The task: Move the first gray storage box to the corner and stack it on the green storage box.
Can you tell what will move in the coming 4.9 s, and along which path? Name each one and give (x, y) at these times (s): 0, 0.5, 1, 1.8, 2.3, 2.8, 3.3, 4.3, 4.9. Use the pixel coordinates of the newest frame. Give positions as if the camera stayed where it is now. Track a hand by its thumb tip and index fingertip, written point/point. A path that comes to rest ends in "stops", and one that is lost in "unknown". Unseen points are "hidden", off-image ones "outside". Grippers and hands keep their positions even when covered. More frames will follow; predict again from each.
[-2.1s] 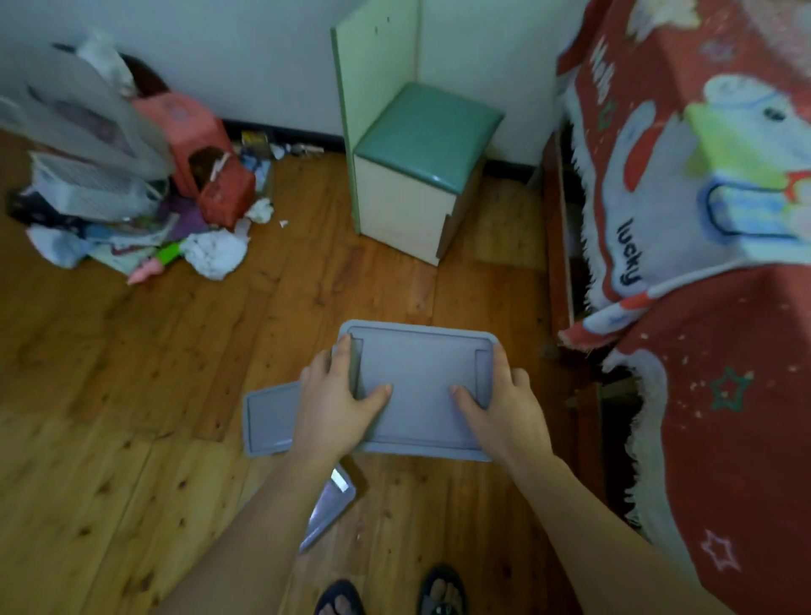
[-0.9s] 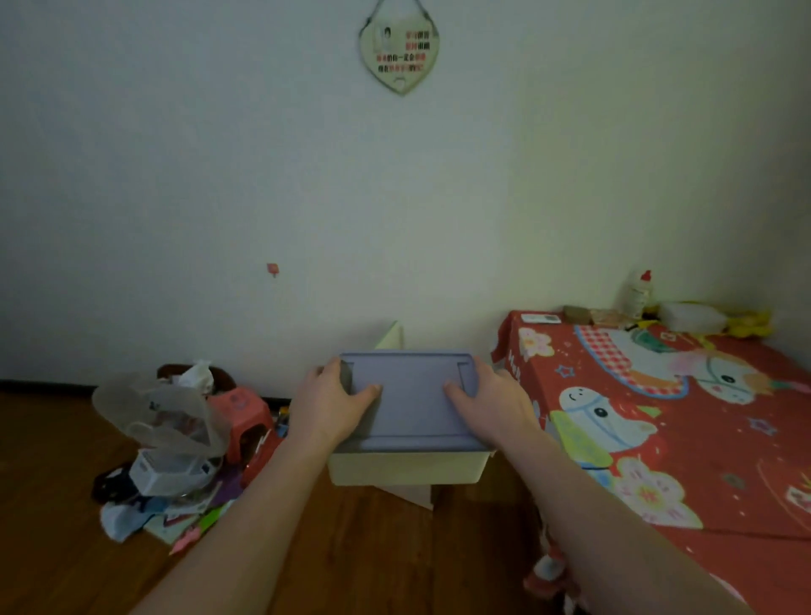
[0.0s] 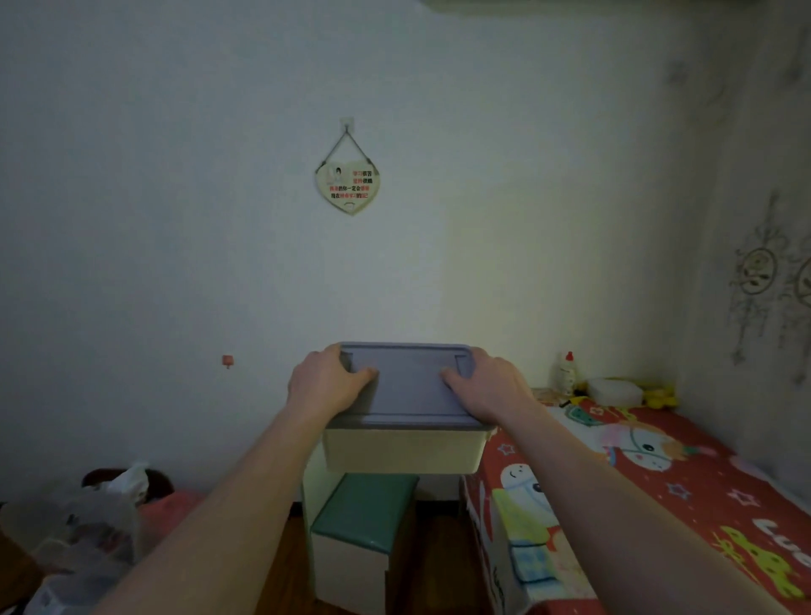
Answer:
storage box with gray lid: (407, 403) (490, 406) (645, 497) hidden hidden hidden hidden hidden hidden
left hand: (375, 363)/(341, 348) (458, 362)/(428, 342) (602, 421)/(568, 388) unknown
right hand: (443, 363)/(471, 352) (536, 371)/(573, 360) (737, 469)/(810, 470) unknown

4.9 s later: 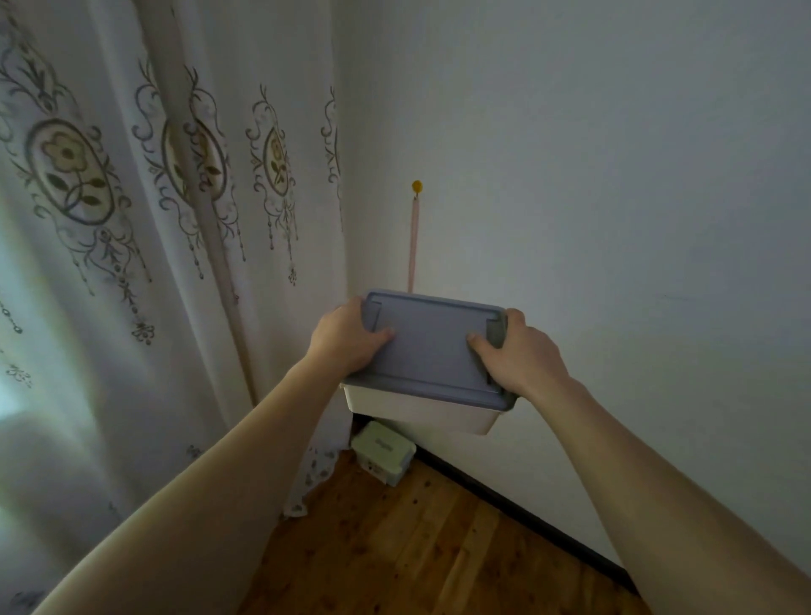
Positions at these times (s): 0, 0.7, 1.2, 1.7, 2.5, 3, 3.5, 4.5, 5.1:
storage box with gray lid: (430, 359) (369, 295) (361, 301) (378, 305) (375, 372) (380, 410) (380, 422) stops
left hand: (393, 328)/(364, 304) (353, 286)/(343, 276) (351, 300)/(342, 289) (365, 306)/(359, 295) (366, 370)/(366, 363) (373, 406)/(374, 397) (372, 420)/(374, 408) stops
right hand: (471, 331)/(501, 315) (405, 293)/(432, 285) (391, 301)/(416, 294) (400, 311)/(422, 305) (393, 378)/(413, 372) (396, 416)/(415, 410) (396, 429)/(414, 422) (393, 436)/(412, 426) (393, 437)/(413, 425)

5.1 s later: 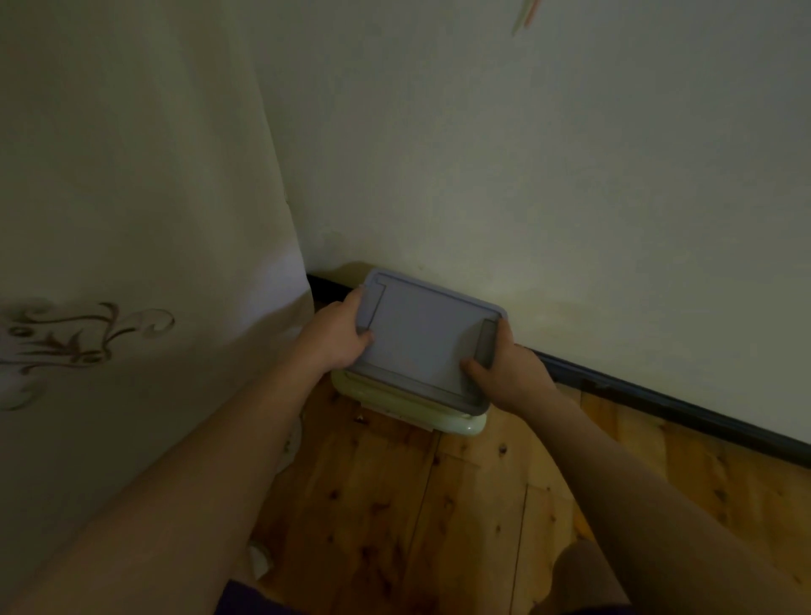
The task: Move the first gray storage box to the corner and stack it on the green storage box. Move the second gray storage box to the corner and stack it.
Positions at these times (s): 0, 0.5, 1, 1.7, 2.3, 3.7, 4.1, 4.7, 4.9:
left hand: (376, 329)/(360, 280) (376, 335)/(360, 282) (368, 286)/(342, 261) unknown
right hand: (463, 357)/(506, 309) (465, 364)/(500, 316) (496, 312)/(518, 305) unknown

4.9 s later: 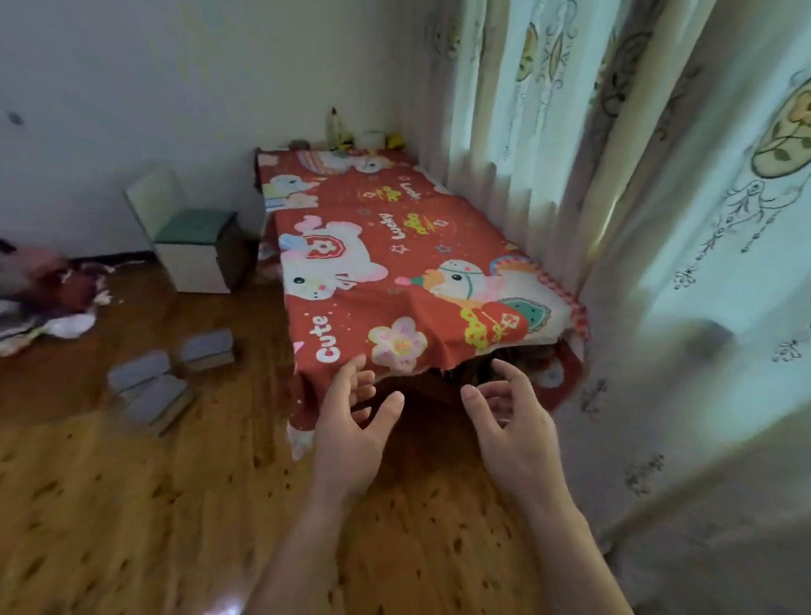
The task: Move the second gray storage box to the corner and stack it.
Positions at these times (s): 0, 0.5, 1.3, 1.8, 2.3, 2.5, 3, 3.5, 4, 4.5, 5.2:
left hand: (397, 392)/(369, 354) (261, 339)/(230, 321) (173, 282)/(146, 275) (78, 259)/(60, 256) (37, 255)/(23, 255) (42, 251)/(26, 252) (54, 241)/(41, 244) (61, 292)/(52, 300) (103, 351)/(87, 359) (135, 388)/(111, 400) (142, 398)/(110, 404)
right hand: (467, 388)/(491, 356) (317, 315)/(339, 295) (224, 259)/(240, 247) (133, 239)/(161, 233) (99, 239)/(126, 232) (97, 234)/(122, 229) (110, 236)/(127, 235) (115, 272)/(130, 270) (132, 330)/(143, 323) (156, 370)/(166, 359) (159, 380)/(165, 367)

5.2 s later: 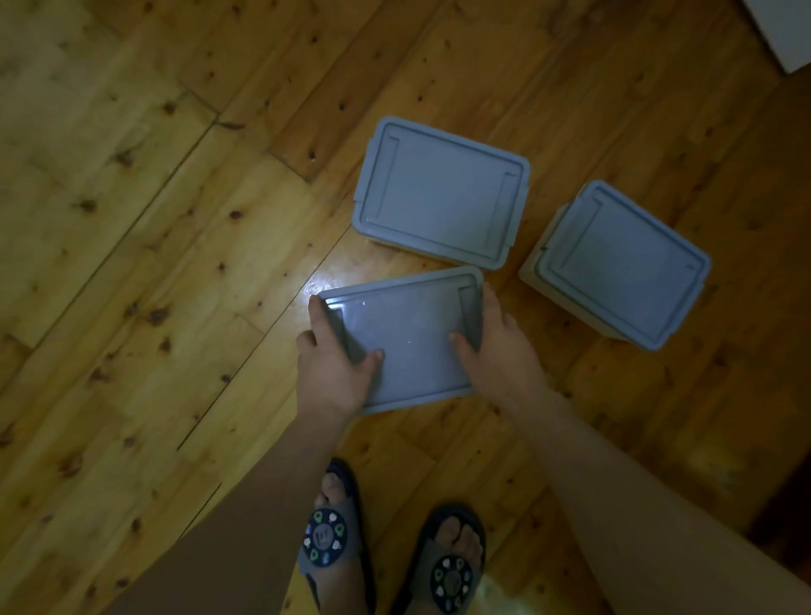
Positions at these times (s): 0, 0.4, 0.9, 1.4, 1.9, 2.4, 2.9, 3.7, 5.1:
storage box with gray lid and logo: (405, 339) (420, 318) hidden hidden hidden hidden hidden hidden hidden
left hand: (382, 346)/(314, 292) (374, 326)/(257, 240) unknown
right hand: (452, 328)/(492, 280) (505, 289)/(566, 216) unknown

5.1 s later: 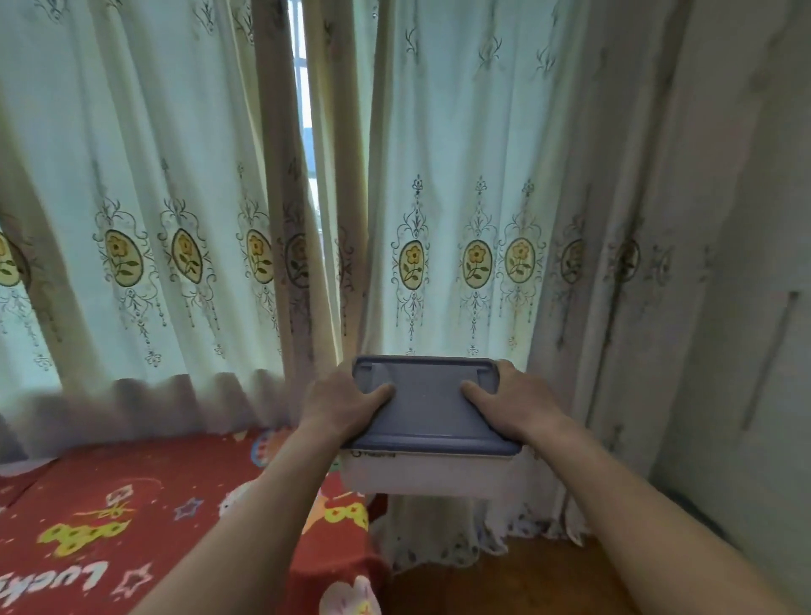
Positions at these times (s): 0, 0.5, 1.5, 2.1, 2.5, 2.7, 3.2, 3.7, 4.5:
storage box with gray lid and logo: (428, 421) (557, 434) outside outside (763, 384) (760, 380) (752, 371) (782, 364) (746, 359)
left hand: (392, 380)/(360, 367) (527, 383)/(494, 368) outside/(780, 393) (785, 378)/(741, 363) (732, 343)/(703, 336) (726, 342)/(698, 335) (728, 341)/(703, 332) (758, 341)/(733, 333) (729, 343)/(715, 338)
right hand: (460, 376)/(493, 361) (607, 396)/(651, 387) outside outside outside (809, 360)/outside (798, 355)/outside outside (779, 351)/(807, 358)

